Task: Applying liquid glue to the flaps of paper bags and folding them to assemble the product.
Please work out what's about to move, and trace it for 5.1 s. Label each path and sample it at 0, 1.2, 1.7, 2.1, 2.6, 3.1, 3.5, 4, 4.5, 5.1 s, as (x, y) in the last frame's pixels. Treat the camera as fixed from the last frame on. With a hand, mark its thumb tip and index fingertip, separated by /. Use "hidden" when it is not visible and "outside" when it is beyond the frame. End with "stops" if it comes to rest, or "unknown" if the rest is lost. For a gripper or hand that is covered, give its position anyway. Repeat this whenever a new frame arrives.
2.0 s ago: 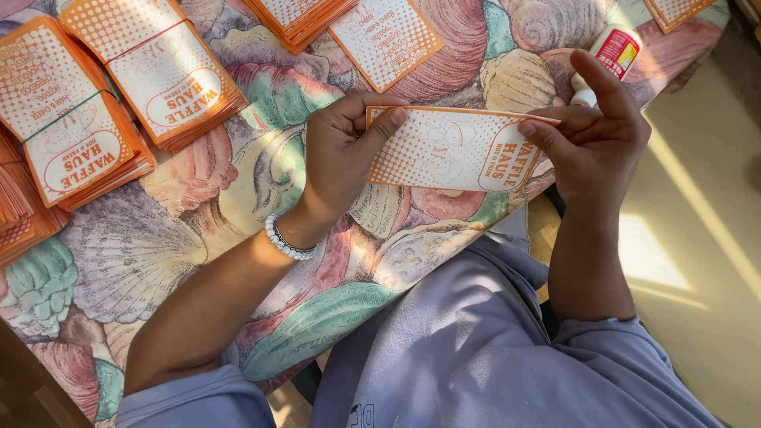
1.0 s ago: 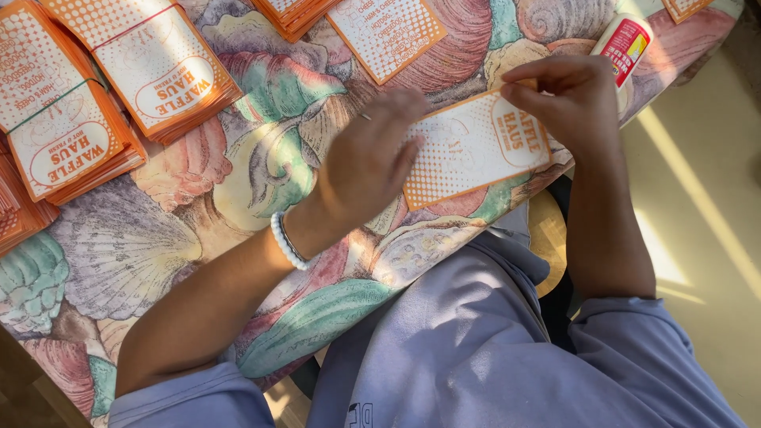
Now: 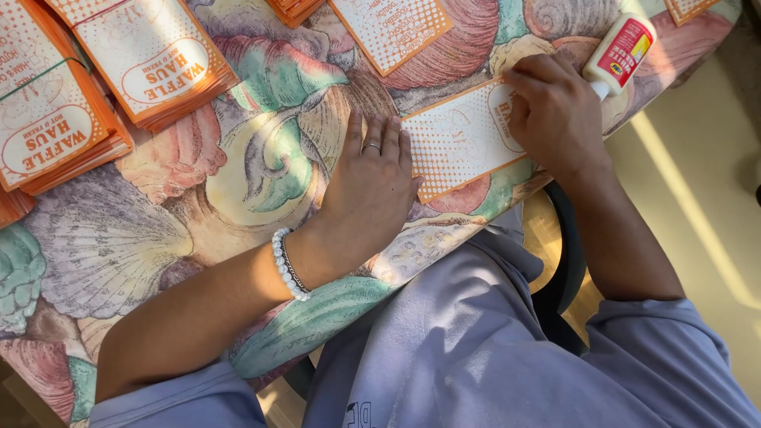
orange and white Waffle Haus paper bag: (466, 139) hidden hidden hidden (683, 10) stops
orange and white Waffle Haus paper bag: (388, 21) (388, 21) outside outside (427, 24) (504, 43) (467, 66) (462, 79) (457, 90) (448, 91)
white glue bottle with red label and nozzle: (620, 56) (620, 56) (620, 56) (620, 56) (620, 56) (620, 56) (620, 56) (613, 61) (619, 86) (524, 141)
left hand: (422, 178)/(406, 131) (402, 76)/(392, 59) (386, 68)/(386, 82) (400, 43)/(404, 18) (461, 99)/(486, 65) (494, 69)/(534, 31) (444, 174)/(473, 116) (450, 151)/(481, 120) (468, 160)/(489, 122) (416, 185)/(472, 141)

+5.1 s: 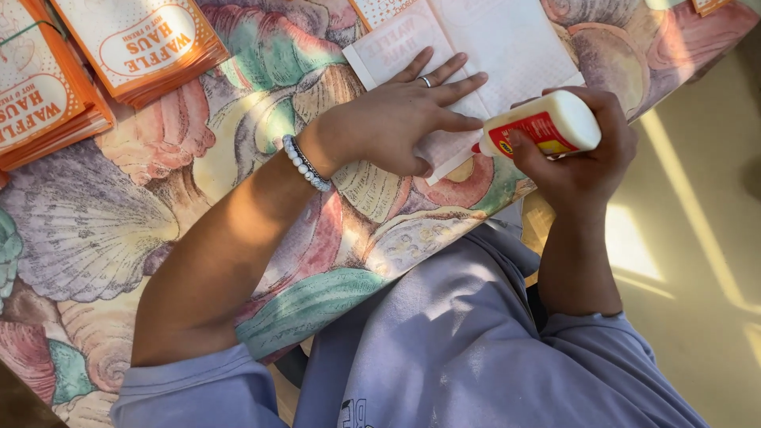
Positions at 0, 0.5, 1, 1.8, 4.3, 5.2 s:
orange and white Waffle Haus paper bag: (464, 69) (460, 78) (461, 76) (459, 78) (469, 85) (428, 101)
white glue bottle with red label and nozzle: (541, 128) (518, 163) (560, 133) (503, 169) (652, 133) (545, 167)
left hand: (420, 171)/(482, 127) (422, 172)/(482, 126) (420, 170)/(484, 124) (427, 171)/(485, 123) (448, 30)/(427, 12) (440, 138)/(464, 108)
right hand: (505, 131)/(549, 104) (473, 162)/(501, 154) (518, 121)/(552, 110) (468, 155)/(490, 149) (634, 121)/(642, 118) (512, 167)/(521, 150)

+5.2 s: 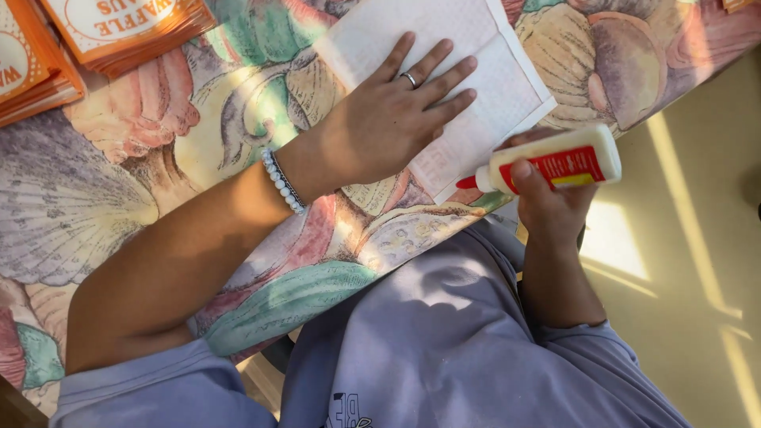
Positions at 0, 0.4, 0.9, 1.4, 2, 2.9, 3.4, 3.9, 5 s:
orange and white Waffle Haus paper bag: (434, 83) (432, 89) (434, 87) (433, 88) (433, 87) (434, 85) (433, 85) (463, 110) (462, 188)
white glue bottle with red label and nozzle: (554, 163) (517, 193) (525, 193) (558, 166) (618, 123) (649, 105) (671, 82) (688, 55) (702, 54)
left hand: (445, 125)/(472, 93) (445, 187)/(471, 113) (448, 191)/(474, 114) (445, 194)/(473, 114) (445, 193)/(475, 113) (446, 191)/(477, 110) (446, 191)/(477, 111) (447, 186)/(476, 119) (459, 146)/(468, 145)
right hand: (519, 161)/(529, 143) (474, 188)/(498, 170) (488, 183)/(509, 167) (527, 152)/(547, 144) (590, 107)/(624, 112) (625, 85)/(661, 100) (650, 64)/(676, 83) (670, 29)/(676, 53) (491, 108)/(467, 75)

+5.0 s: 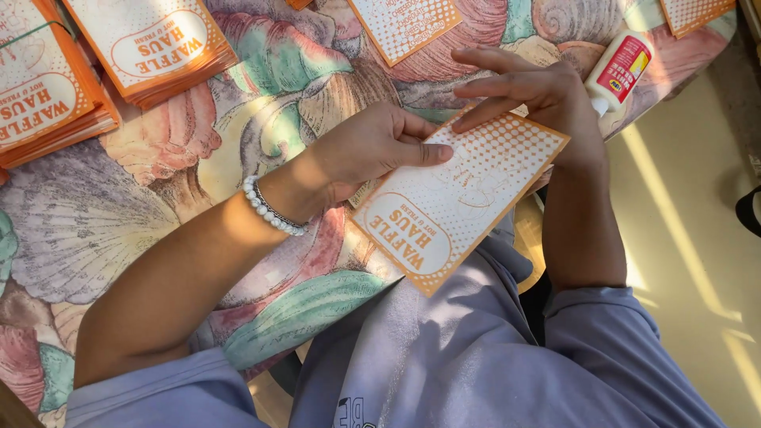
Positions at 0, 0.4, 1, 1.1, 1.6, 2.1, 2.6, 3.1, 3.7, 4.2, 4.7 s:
orange and white Waffle Haus paper bag: (459, 195) (481, 143) (472, 153) (471, 157) (474, 159) (470, 165) (483, 160) (486, 172) (462, 113) (478, 123) (479, 122)
left hand: (454, 158)/(462, 158) (451, 132)/(447, 122) (456, 114)/(459, 94) (460, 120)/(460, 99) (457, 117)/(463, 100) (452, 113)/(447, 104) (442, 106)/(446, 102) (432, 112)/(431, 107) (381, 51)/(388, 54) (431, 85)/(403, 109) (424, 79)/(420, 88)
right hand: (479, 123)/(457, 98) (636, 112)/outside (504, 138)/(622, 37) (513, 110)/(642, 40) (525, 121)/(653, 46) (525, 124)/(580, 71) (544, 127)/(637, 74) (532, 116)/(593, 39) (459, 165)/(495, 88) (525, 139)/(576, 47) (544, 105)/(621, 45)

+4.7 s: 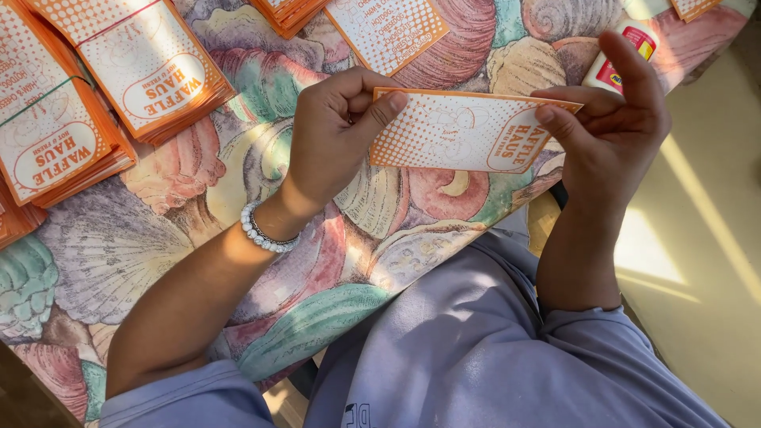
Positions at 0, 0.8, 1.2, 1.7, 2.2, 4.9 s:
left hand: (404, 96)/(402, 104) (405, 114)/(397, 110) (431, 180)/(436, 133) (418, 195)/(425, 142) (417, 196)/(424, 145) (394, 94)/(395, 84)
right hand: (536, 107)/(609, 41) (535, 87)/(572, 33) (491, 96)/(475, 80) (511, 103)/(498, 85) (461, 148)/(438, 124) unknown

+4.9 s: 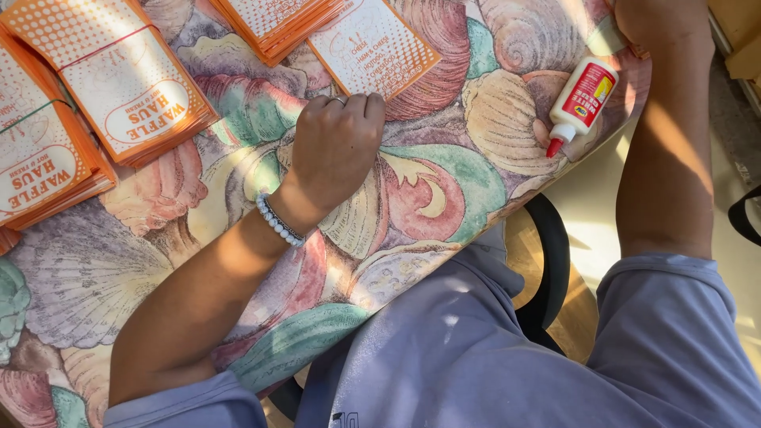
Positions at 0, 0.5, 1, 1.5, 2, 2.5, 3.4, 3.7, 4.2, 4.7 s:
orange and white Waffle Haus paper bag: (372, 48) (392, 69) (426, 72) (427, 63) (409, 63) (426, 61) (407, 77) (416, 89) (418, 97) (408, 100)
white glue bottle with red label and nozzle: (584, 99) (584, 99) (584, 99) (584, 99) (584, 99) (584, 99) (584, 99) (584, 99) (579, 92) (515, 144)
left hand: (373, 115)/(374, 105) (399, 145)/(403, 141) (412, 137)/(401, 156) (415, 138)/(417, 136) (415, 136)/(417, 136) (435, 117)/(446, 114) (399, 123)/(390, 143) (382, 177)/(424, 160) (410, 157)/(449, 140) (409, 160)/(441, 133)

